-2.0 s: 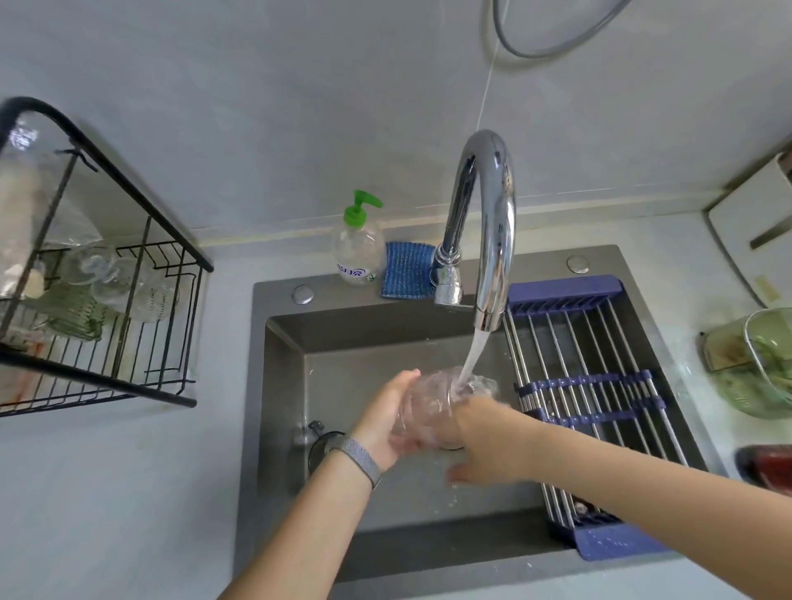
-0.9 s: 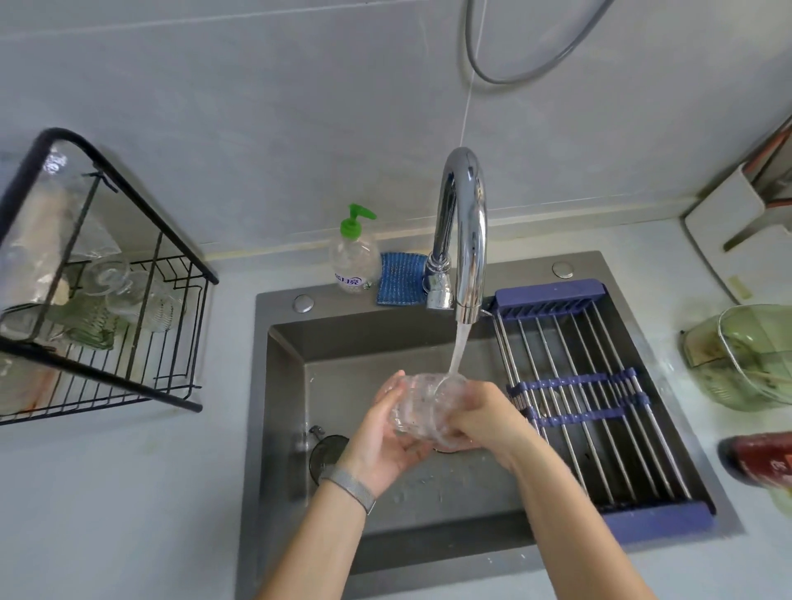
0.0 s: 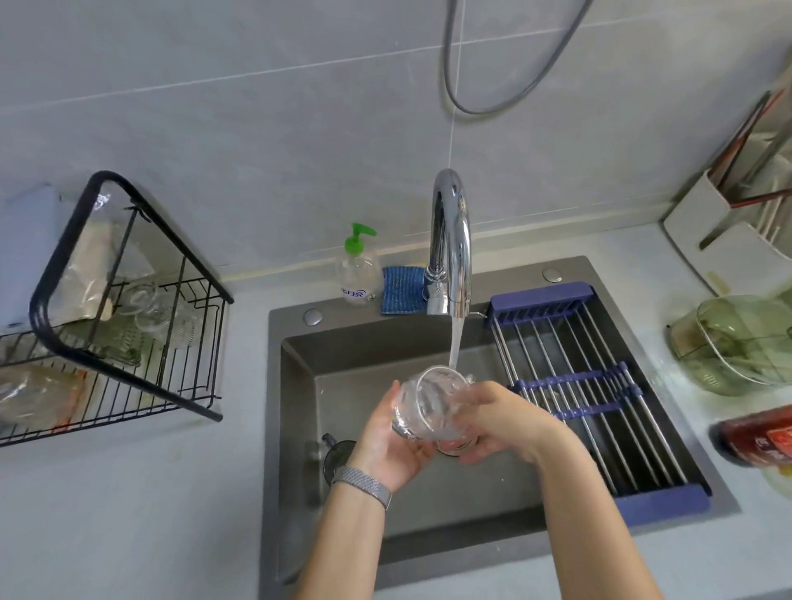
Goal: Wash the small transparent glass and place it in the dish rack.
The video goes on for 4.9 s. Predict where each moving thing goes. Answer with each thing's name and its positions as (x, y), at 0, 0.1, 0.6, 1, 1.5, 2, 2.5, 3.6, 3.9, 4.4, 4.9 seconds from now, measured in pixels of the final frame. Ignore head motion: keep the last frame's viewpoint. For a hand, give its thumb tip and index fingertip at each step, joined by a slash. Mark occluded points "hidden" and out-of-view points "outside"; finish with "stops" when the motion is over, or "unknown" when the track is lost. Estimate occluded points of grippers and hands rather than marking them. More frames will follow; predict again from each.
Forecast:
small transparent glass with colorful print: (431, 406) (437, 401) (443, 385) (451, 384) (451, 384) (444, 378) (449, 376) (443, 379) (445, 377) (422, 378) (453, 395)
left hand: (407, 381)/(435, 397) (415, 376)/(439, 393) (422, 361)/(442, 377) (431, 359)/(452, 376) (425, 356)/(434, 368) (428, 342)/(447, 357) (432, 350)/(434, 350) (431, 351)/(449, 360) (427, 357)/(452, 363) (414, 366)/(438, 361) (454, 374)/(472, 384)
right hand: (453, 423)/(437, 420) (453, 402)/(448, 411) (463, 394)/(445, 394) (463, 372)/(464, 370) (470, 376)/(456, 381) (463, 368)/(445, 351) (461, 369)/(458, 376) (471, 417)/(469, 397) (458, 433)/(448, 404) (456, 399)/(438, 379) (475, 347)/(441, 358)

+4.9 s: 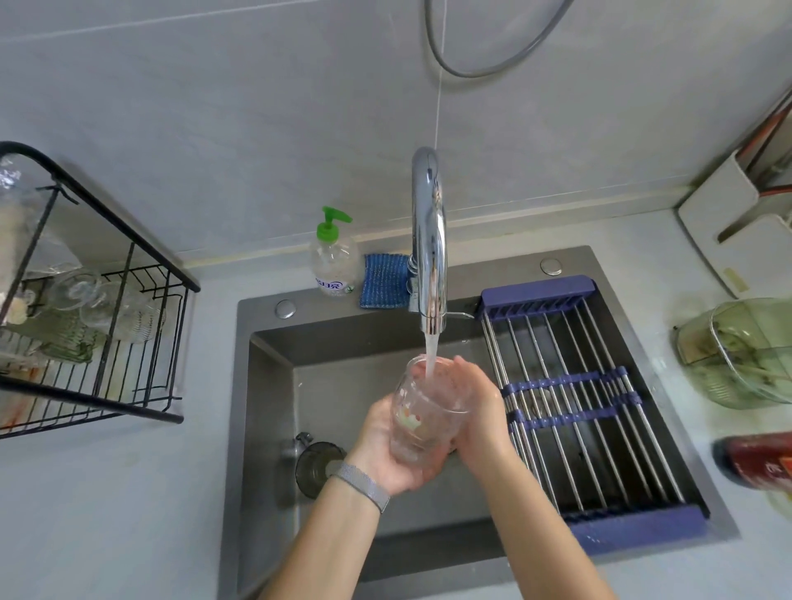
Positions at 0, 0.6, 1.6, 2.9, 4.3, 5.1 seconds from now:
small transparent glass with colorful print: (429, 411) (427, 409) (430, 418) (407, 427) (433, 397) (431, 408)
left hand: (432, 386)/(451, 399) (415, 382)/(442, 396) (399, 348)/(434, 377) (388, 378)/(434, 398) (403, 345)/(425, 361) (401, 357)/(434, 366)
right hand: (457, 356)/(418, 368) (434, 378)/(431, 393) (423, 369)/(417, 376) (439, 372)/(397, 393) (464, 352)/(403, 373) (465, 356)/(429, 362)

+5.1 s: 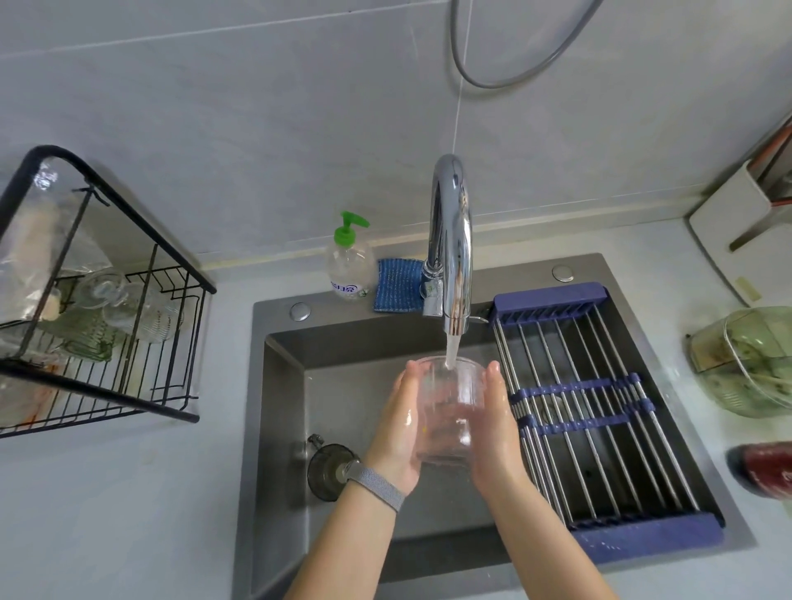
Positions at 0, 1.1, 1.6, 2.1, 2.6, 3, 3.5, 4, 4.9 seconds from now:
small transparent glass with colorful print: (448, 409) (436, 398) (454, 407) (450, 401) (447, 408) (441, 407) (447, 405) (458, 408) (431, 403)
left hand: (419, 359)/(450, 369) (413, 354)/(415, 342) (424, 345)/(455, 366) (410, 348)/(453, 383) (436, 365)/(453, 375) (440, 374)/(447, 379) (439, 374)/(428, 373) (426, 352)/(474, 376) (397, 361)/(454, 370)
right hand: (482, 359)/(446, 364) (428, 369)/(438, 356) (462, 364)/(447, 367) (462, 361)/(433, 366) (443, 372)/(437, 370) (465, 362)/(428, 372) (438, 417)/(458, 370) (493, 351)/(457, 340) (458, 362)/(446, 340)

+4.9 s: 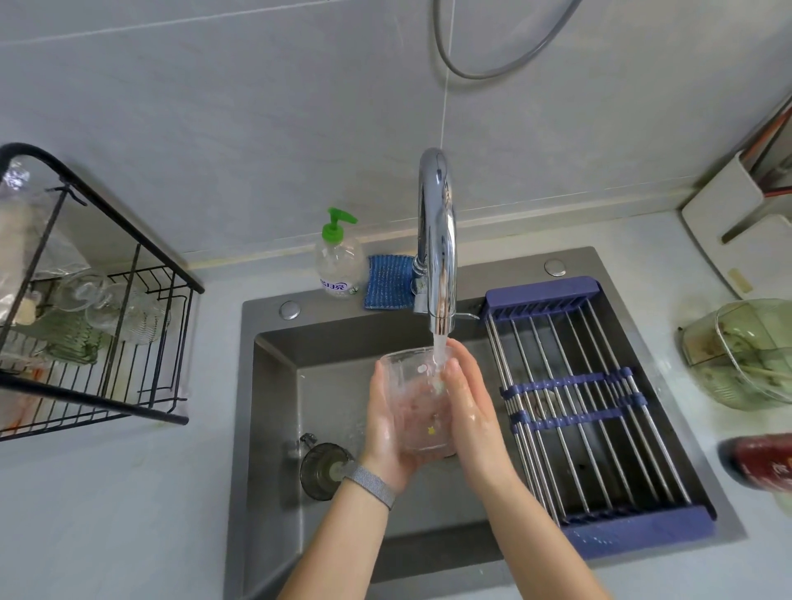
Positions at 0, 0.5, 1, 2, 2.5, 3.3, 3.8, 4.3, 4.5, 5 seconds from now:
small transparent glass with colorful print: (421, 402) (416, 402) (441, 400) (429, 399) (446, 399) (443, 402) (442, 409) (441, 420) (430, 389) (429, 415)
left hand: (386, 360)/(444, 368) (385, 362)/(440, 369) (401, 350)/(445, 372) (407, 341)/(440, 367) (428, 353)/(446, 354) (409, 355)/(444, 366) (409, 364)/(446, 377) (428, 404)/(430, 374) (390, 377)/(419, 373) (402, 382)/(441, 391)
right hand: (447, 360)/(435, 338) (448, 357)/(429, 335) (480, 358)/(434, 355) (447, 354)/(433, 346) (459, 367)/(436, 364) (446, 371)/(424, 370) (431, 389)/(432, 371) (449, 390)/(423, 380) (435, 399)/(418, 356) (447, 410)/(414, 391)

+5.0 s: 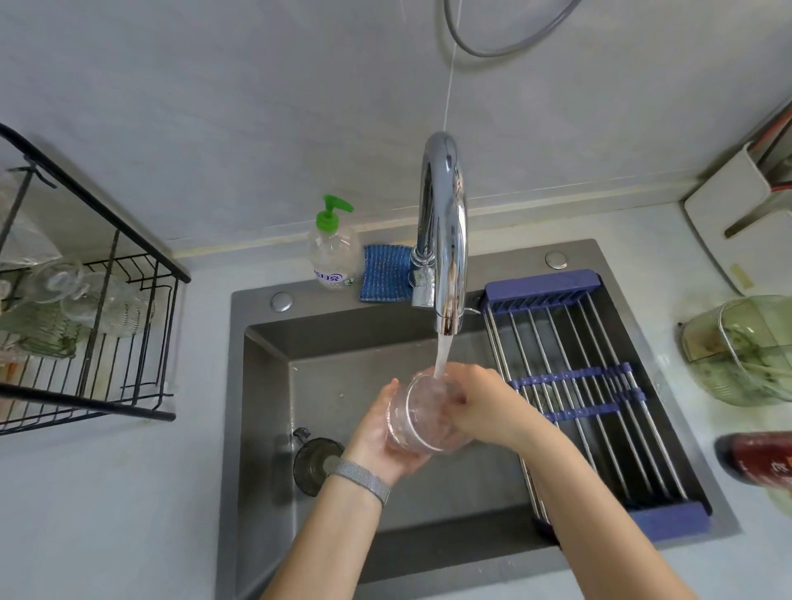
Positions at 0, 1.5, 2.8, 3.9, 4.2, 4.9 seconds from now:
small transparent glass with colorful print: (428, 413) (419, 394) (426, 403) (427, 398) (433, 409) (421, 417)
left hand: (400, 378)/(441, 387) (391, 361)/(421, 374) (400, 389)/(434, 403) (405, 381)/(433, 371) (404, 386)/(426, 396) (390, 391)/(423, 411)
right hand: (447, 408)/(413, 388) (422, 391)/(413, 386) (453, 404)/(459, 422) (437, 385)/(431, 378) (450, 385)/(448, 404) (439, 384)/(434, 401)

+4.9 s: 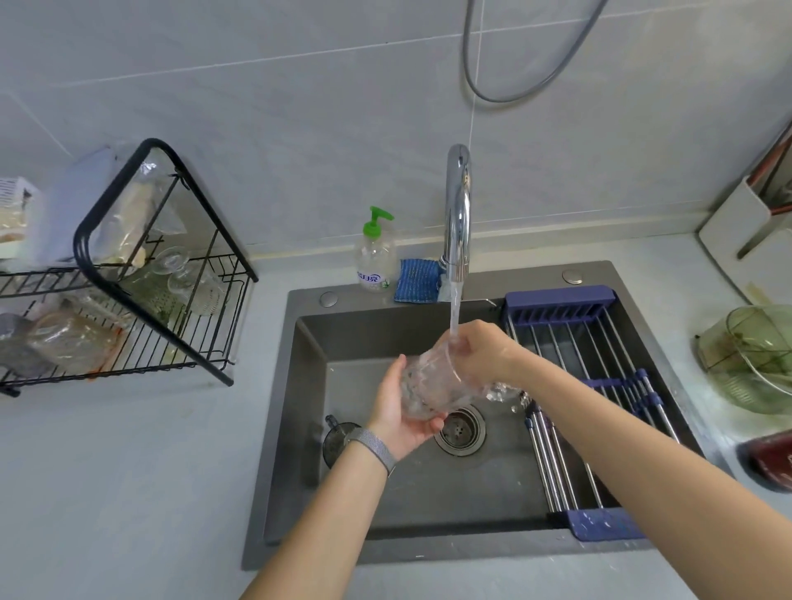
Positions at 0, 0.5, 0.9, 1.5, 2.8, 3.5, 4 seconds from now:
small transparent glass with colorful print: (438, 381) (439, 375) (436, 379) (448, 390) (456, 374) (439, 362) (436, 355)
left hand: (413, 357)/(440, 380) (417, 362)/(441, 384) (418, 356)/(424, 357) (429, 369)/(451, 383) (430, 346)/(441, 351) (432, 332)/(459, 344) (426, 326)/(461, 344)
right hand: (455, 354)/(449, 364) (446, 360)/(455, 376) (456, 377)/(454, 383) (470, 384)/(442, 379) (444, 339)/(435, 352) (468, 318)/(466, 322) (430, 335)/(452, 313)

